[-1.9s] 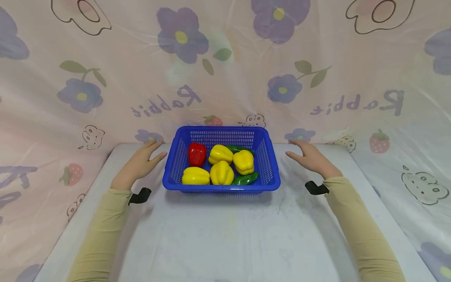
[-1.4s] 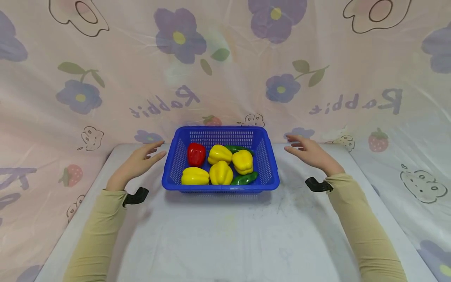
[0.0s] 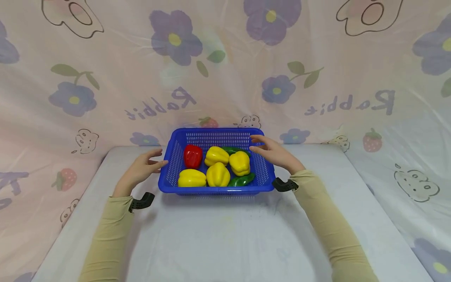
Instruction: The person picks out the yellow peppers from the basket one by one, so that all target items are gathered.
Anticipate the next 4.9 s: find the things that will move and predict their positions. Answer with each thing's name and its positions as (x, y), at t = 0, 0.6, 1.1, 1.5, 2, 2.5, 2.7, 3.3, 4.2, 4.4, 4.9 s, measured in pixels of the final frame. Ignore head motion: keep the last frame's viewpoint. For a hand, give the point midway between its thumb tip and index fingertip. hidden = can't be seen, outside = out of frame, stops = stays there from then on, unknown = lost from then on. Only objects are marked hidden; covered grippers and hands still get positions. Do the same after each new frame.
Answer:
yellow bell pepper: (240, 163) (240, 163) (240, 163) (240, 163) (240, 164) (239, 164) (239, 164) (239, 164) (246, 153) (250, 151) (260, 145)
right hand: (252, 143) (244, 147) (240, 150) (238, 151) (239, 156) (239, 160) (239, 161) (239, 161) (248, 152) (252, 149) (265, 143)

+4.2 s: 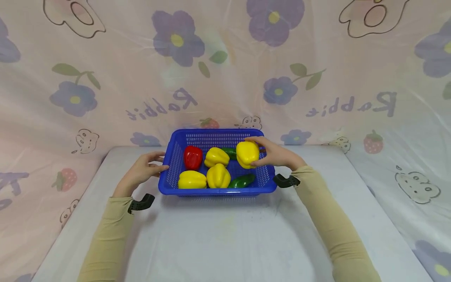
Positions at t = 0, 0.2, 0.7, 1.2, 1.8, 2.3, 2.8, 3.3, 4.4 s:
blue plastic basket: (218, 163) (218, 163) (214, 165) (206, 166) stops
yellow bell pepper: (247, 154) (252, 152) (262, 146) (274, 145) (277, 151) (276, 156) stops
left hand: (168, 160) (166, 161) (162, 163) (153, 165) stops
right hand: (250, 153) (254, 150) (266, 145) (277, 143) (279, 150) (279, 154) (278, 155) (277, 155) (284, 148)

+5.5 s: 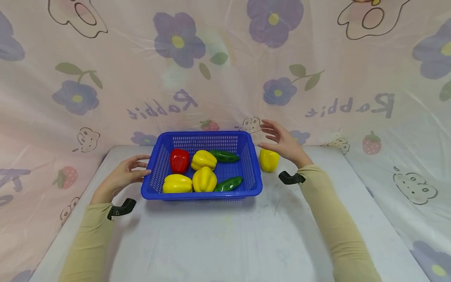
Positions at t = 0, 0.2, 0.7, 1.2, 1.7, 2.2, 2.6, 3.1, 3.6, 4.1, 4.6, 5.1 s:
yellow bell pepper: (204, 180) (204, 180) (204, 180) (204, 180) (204, 180) (204, 180) (204, 180) (204, 180) (204, 181) (203, 180) (203, 180) (211, 171)
right hand: (263, 132) (253, 135) (236, 144) (222, 153) (212, 164) (209, 169) (208, 170) (208, 171) (206, 173) (207, 176) (207, 175) (215, 165)

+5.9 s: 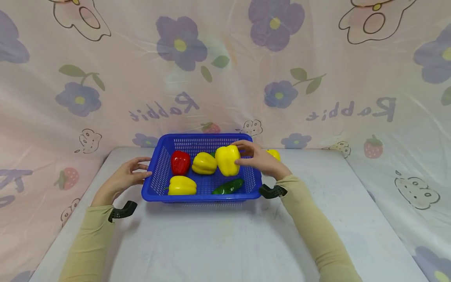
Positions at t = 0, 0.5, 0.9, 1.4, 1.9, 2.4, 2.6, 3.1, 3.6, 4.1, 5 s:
yellow bell pepper: (228, 160) (251, 150) (275, 150) (289, 154) (296, 159) (295, 163) (294, 163) stops
right hand: (234, 155) (260, 143) (286, 146) (301, 150) (307, 155) (305, 157) (306, 158) (304, 160) (307, 160) (306, 160) (307, 155)

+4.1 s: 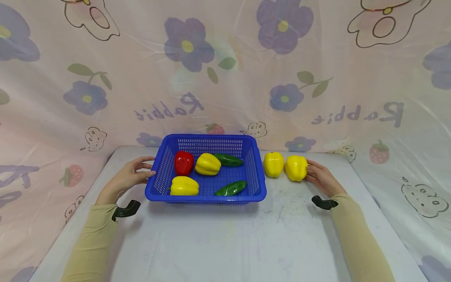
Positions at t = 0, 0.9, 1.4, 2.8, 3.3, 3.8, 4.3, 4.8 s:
right hand: (310, 163) (311, 159) (309, 143) (216, 145) (201, 158) (194, 169) (191, 173) (188, 179)

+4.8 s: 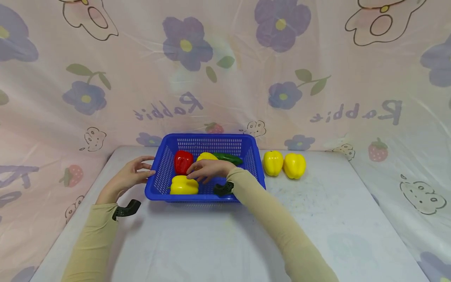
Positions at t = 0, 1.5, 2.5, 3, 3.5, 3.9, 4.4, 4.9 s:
yellow bell pepper: (184, 186) (182, 186) (178, 186) (181, 185) (189, 174) (202, 166) (216, 167) (230, 166)
right hand: (188, 178) (187, 183) (184, 184) (187, 181) (195, 170) (208, 163) (225, 165) (239, 164)

